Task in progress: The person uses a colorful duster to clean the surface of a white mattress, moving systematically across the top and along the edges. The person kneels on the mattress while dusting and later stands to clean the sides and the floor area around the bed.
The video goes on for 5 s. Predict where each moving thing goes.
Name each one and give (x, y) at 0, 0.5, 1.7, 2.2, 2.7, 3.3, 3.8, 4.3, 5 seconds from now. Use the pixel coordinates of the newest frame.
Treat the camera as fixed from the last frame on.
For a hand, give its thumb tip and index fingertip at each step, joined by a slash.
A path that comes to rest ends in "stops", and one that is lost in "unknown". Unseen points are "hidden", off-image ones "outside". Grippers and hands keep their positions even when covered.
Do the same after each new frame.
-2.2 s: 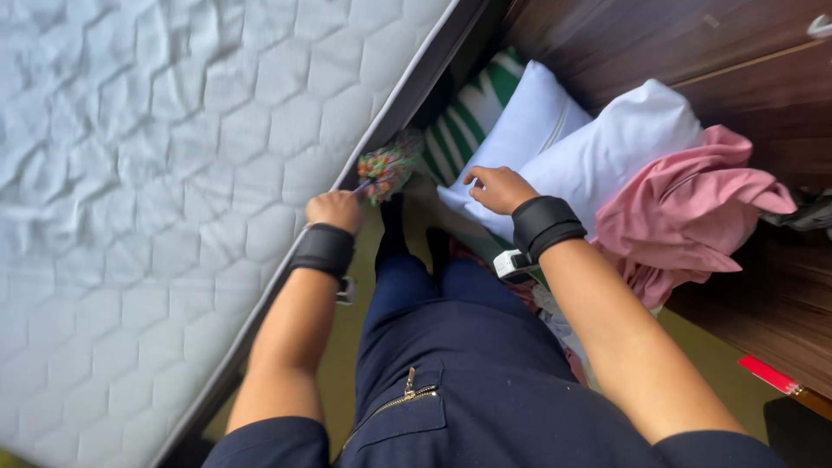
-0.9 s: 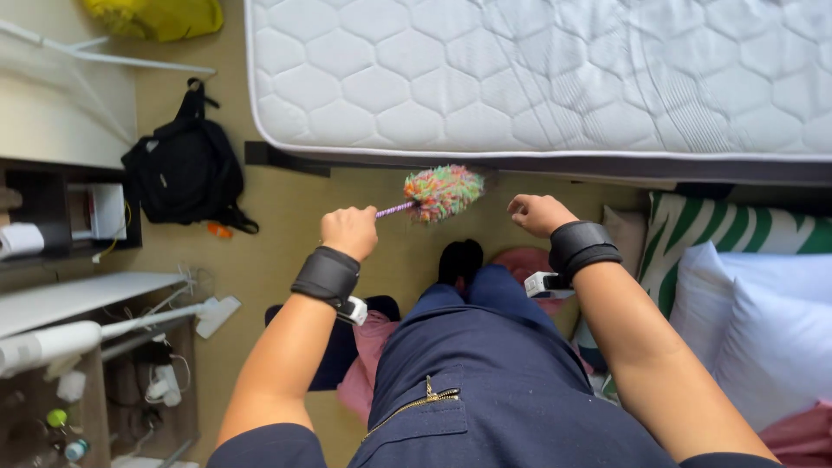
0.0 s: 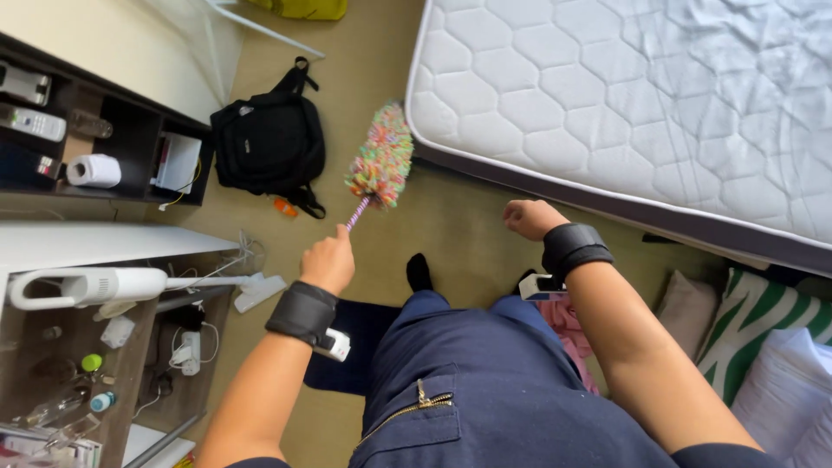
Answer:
multicolored fluffy duster: (381, 162) (271, 233) (368, 23) (320, 35) outside outside outside outside outside
left hand: (340, 245)/(336, 231) (218, 265)/(220, 269) (348, 5)/(347, 14) (309, 9)/(307, 8) outside outside outside outside outside
right hand: (508, 223)/(505, 217) (478, 222)/(479, 217) (412, 105)/(416, 103) (374, 75)/(381, 77) (415, 38)/(421, 37) outside outside outside outside

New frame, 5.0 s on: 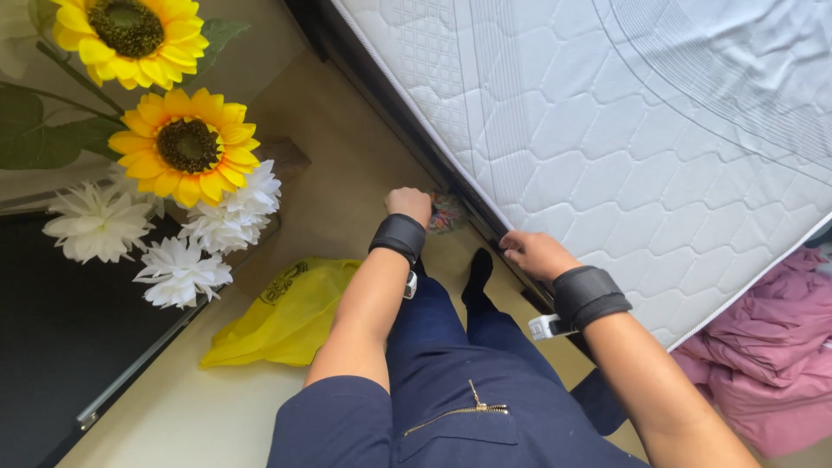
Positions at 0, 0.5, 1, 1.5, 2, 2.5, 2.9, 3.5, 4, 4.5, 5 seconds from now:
multicolored fluffy duster: (443, 211) (308, 54) outside (264, 31) (417, 161) (564, 370) (504, 281) (604, 428) (628, 460) (673, 437) (724, 432)
left hand: (420, 203)/(417, 207) (297, 89)/(298, 98) (151, 38)/(150, 47) (192, 90)/(196, 104) (397, 191)/(394, 200) (503, 374)/(496, 379) (494, 330)/(489, 333) (565, 450)/(555, 452) (609, 464)/(601, 466) (653, 452)/(644, 455) (698, 431)/(688, 430)
right hand: (508, 254)/(503, 245) (512, 253)/(508, 245) (481, 223)/(477, 215) (493, 233)/(489, 224) (544, 276)/(537, 265) (599, 321)/(592, 310) (597, 359)/(590, 348) (643, 407)/(627, 392) (690, 430)/(682, 415) (694, 444)/(687, 428) (708, 441)/(703, 423)

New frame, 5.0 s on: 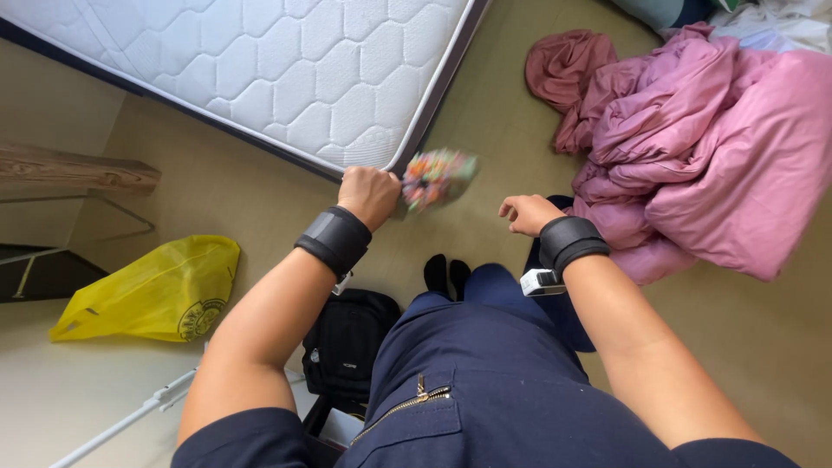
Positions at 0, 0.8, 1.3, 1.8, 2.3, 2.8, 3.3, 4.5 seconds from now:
multicolored fluffy duster: (435, 178) (486, 18) (477, 70) outside outside outside outside (567, 9)
left hand: (389, 184)/(384, 189) (471, 37)/(470, 31) (494, 22)/(484, 28) outside outside outside outside outside
right hand: (514, 229)/(504, 214) (616, 115)/(610, 106) (620, 55)/(614, 48) outside outside outside outside outside

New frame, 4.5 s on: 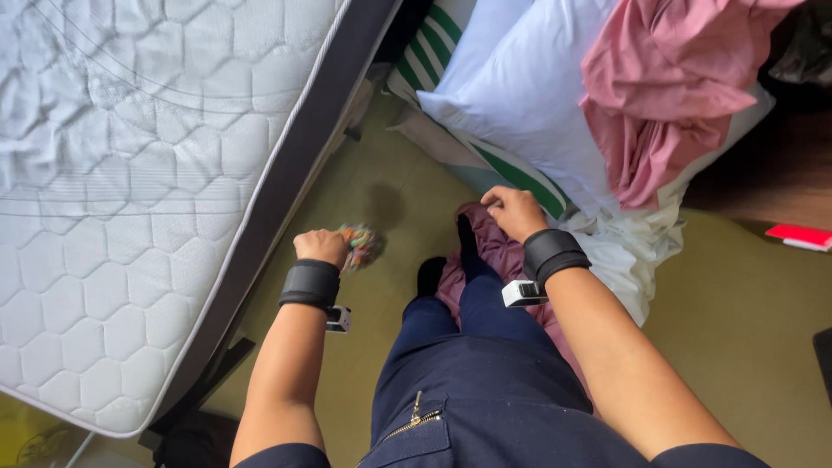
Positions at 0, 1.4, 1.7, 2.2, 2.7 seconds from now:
multicolored fluffy duster: (358, 246) (484, 241) (497, 221) stops
white bed sheet: (630, 251) (630, 251) (619, 251) (633, 250) (647, 279)
left hand: (347, 242)/(335, 249) (491, 238)/(482, 237) (527, 219)/(526, 205) (541, 254)/(550, 227) (560, 285)/(565, 280)
right hand: (492, 209)/(486, 201) (571, 279)/(576, 274) (620, 250)/(637, 235) (605, 246)/(611, 229) (582, 337)/(577, 307)

